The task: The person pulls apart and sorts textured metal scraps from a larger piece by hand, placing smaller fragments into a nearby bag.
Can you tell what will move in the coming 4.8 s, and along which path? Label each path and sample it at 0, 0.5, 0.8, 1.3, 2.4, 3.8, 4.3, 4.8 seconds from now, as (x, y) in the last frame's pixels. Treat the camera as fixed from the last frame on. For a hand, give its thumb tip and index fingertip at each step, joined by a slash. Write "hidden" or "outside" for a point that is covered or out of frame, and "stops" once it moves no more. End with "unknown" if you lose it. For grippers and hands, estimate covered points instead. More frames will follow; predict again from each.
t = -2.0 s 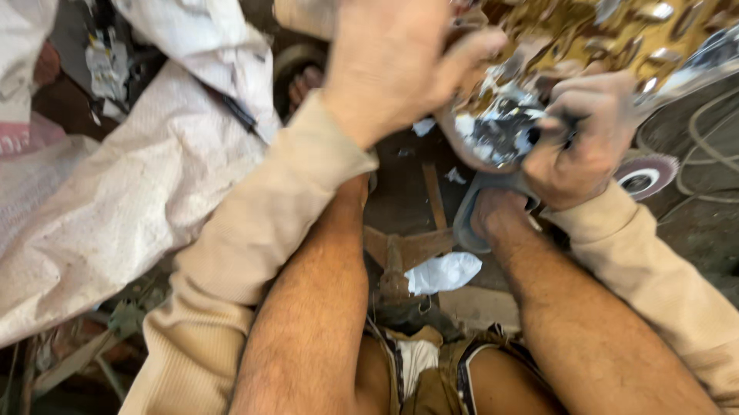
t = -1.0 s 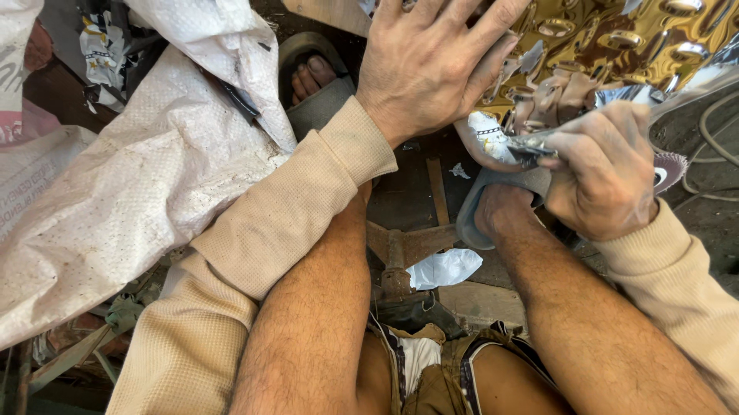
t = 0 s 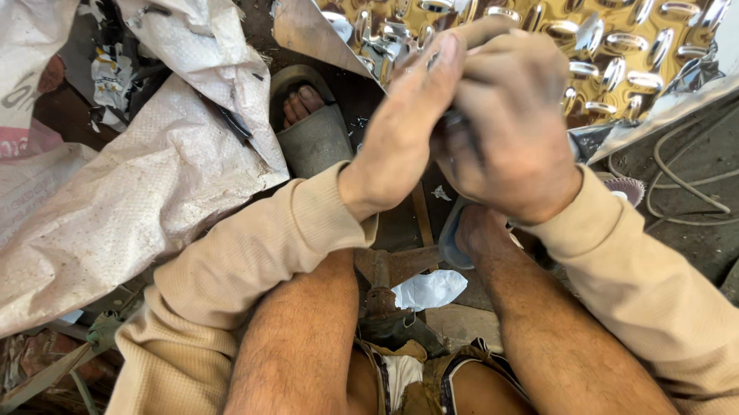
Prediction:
gold embossed metal tray: (543, 35) (513, 33) outside outside (505, 11) (470, 15) (493, 10) (499, 51)
crumpled grey film scrap: hidden (639, 135) (639, 135) (639, 135) (573, 140) (290, 146) hidden hidden
left hand: (432, 44)/(499, 38) (204, 74)/(133, 28) (364, 124)/(353, 130) (412, 155)/(413, 146) (424, 161)/(420, 157) (345, 131)/(386, 135) (225, 120)/(178, 33) (430, 175)/(438, 159)
right hand: (459, 109)/(465, 84) outside outside outside (562, 159)/(550, 162) (377, 154)/(373, 152) (581, 68)/(582, 55) unknown

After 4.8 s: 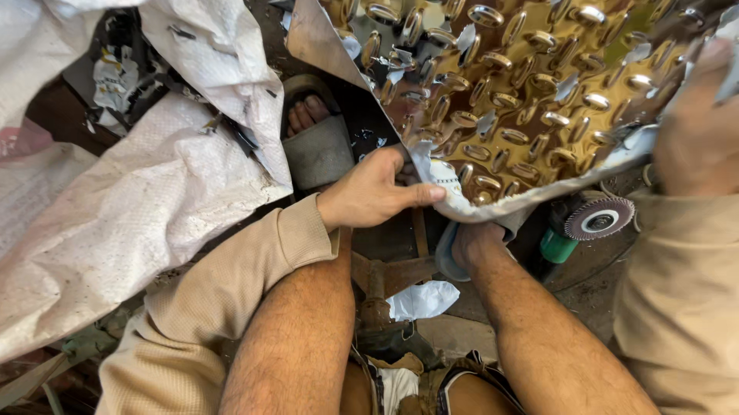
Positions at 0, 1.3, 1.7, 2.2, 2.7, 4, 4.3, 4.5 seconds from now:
gold embossed metal tray: (520, 75) (517, 44) (538, 24) (524, 38) (526, 42) (524, 42) (542, 6) outside
left hand: (444, 193)/(450, 175) (439, 177)/(428, 168) (445, 181)/(433, 170) (439, 182)/(430, 171) (437, 182)/(433, 167) (432, 181)/(438, 147) (442, 170)/(450, 135) (445, 166)/(453, 135)

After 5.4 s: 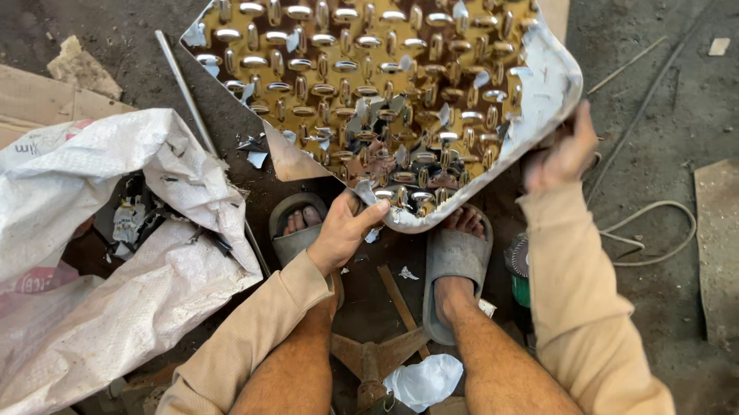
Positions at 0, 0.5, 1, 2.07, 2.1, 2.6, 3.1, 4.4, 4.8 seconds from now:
gold embossed metal tray: (381, 81) (380, 113) (419, 140) (384, 142) (384, 142) (384, 142) (385, 143) (384, 150) (379, 149)
left hand: (384, 204)/(384, 191) (343, 236)/(350, 215) (321, 214)/(313, 201) (302, 249)/(314, 241) (301, 248)/(312, 241) (330, 234)/(313, 235) (243, 221)/(244, 233) (327, 242)/(332, 243) (338, 243)/(340, 242)
right hand: (584, 111)/(557, 100) (598, 114)/(558, 98) (504, 170)/(504, 159) (395, 187)/(392, 186) (395, 187)/(392, 186) (395, 187)/(391, 187) (396, 188)/(393, 187) stops

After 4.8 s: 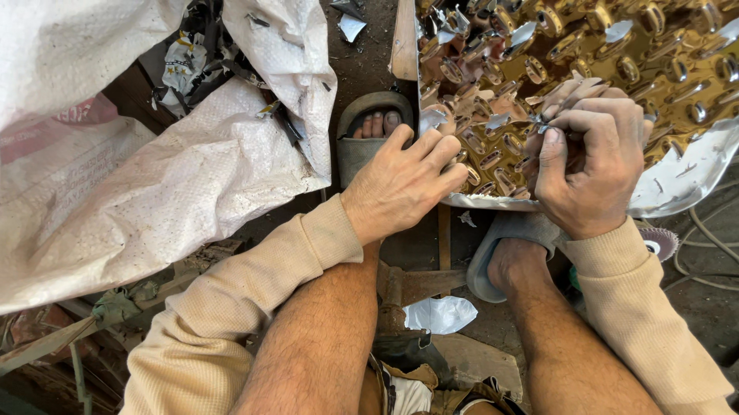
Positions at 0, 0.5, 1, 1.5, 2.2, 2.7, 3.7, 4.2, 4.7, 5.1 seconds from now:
gold embossed metal tray: (566, 58) (567, 60) (570, 59) (566, 61) (567, 62) (567, 66) (558, 71) (560, 73) (566, 80) (562, 81)
small silvery film scrap: (540, 123) (540, 121) (543, 121) (540, 122) (542, 121) (542, 121) (506, 147) (515, 138) stops
left hand: (445, 172)/(448, 172) (438, 169)/(444, 173) (431, 176)/(441, 173) (437, 167)/(442, 174) (424, 170)/(443, 168) (438, 168)/(441, 177) (420, 151)/(419, 140) (455, 180)/(450, 182) (428, 181)/(453, 174) (457, 178)/(457, 176)
right hand: (558, 126)/(561, 125) (557, 126)/(563, 125) (559, 126)/(563, 125) (557, 128)/(561, 126) (558, 126)/(562, 125) (558, 126)/(563, 125) (516, 149)/(528, 153) (523, 141)/(533, 142) stops

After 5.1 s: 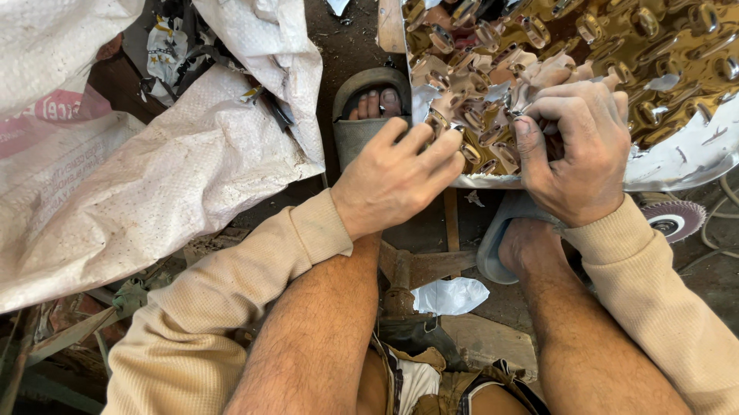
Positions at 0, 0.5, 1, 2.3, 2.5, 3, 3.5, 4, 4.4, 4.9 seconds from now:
gold embossed metal tray: (563, 44) (563, 46) (562, 46) (562, 48) (563, 47) (562, 52) (563, 46) (590, 62) (584, 48) (584, 50)
small silvery film scrap: (514, 113) (514, 112) (514, 112) (514, 113) (513, 112) (515, 112) (529, 106) (584, 130) (628, 148) (619, 181)
left hand: (450, 159)/(449, 157) (423, 168)/(440, 164) (444, 166)/(447, 160) (453, 166)/(446, 166) (446, 166)/(442, 168) (427, 158)/(441, 160) (389, 148)/(404, 143) (293, 55)/(276, 80) (513, 118)/(527, 91) (597, 126)/(667, 75)
right hand: (523, 114)/(534, 118) (525, 113)/(535, 117) (525, 113)/(534, 118) (525, 113)/(534, 117) (524, 113)/(535, 116) (524, 112)/(535, 115) (540, 110)/(546, 115) (522, 234)/(515, 234) (644, 147)/(649, 148) (663, 186)/(641, 193)

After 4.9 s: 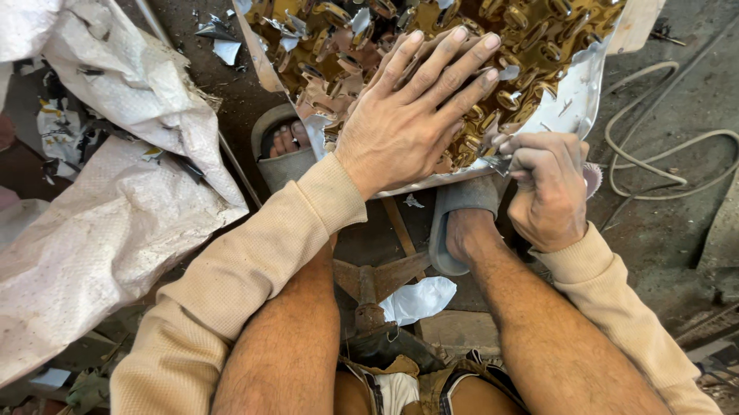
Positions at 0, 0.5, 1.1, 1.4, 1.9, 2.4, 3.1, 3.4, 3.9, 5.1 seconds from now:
gold embossed metal tray: (433, 58) (431, 59) (431, 53) (429, 56) (427, 59) (428, 60) (428, 55) (429, 58) (430, 55) (423, 45)
small silvery film scrap: (499, 161) (491, 213) (494, 164) (509, 165) (516, 165) (475, 156) (482, 165) (485, 162) hidden hidden
left hand: (462, 119)/(498, 67) (462, 116)/(497, 67) (472, 140)/(484, 122) (489, 158)/(483, 157) (473, 153)/(485, 142) (437, 123)/(461, 86) (436, 118)/(462, 89) (438, 116)/(463, 90) stops
right hand: (534, 158)/(517, 168) (503, 209)/(494, 209) (515, 150)/(510, 148) (526, 153)/(523, 155) (537, 156)/(531, 161) (496, 166)/(480, 148) (503, 172)/(487, 152) (495, 171)/(495, 157) (490, 163)/(486, 155) (522, 146)/(536, 148)

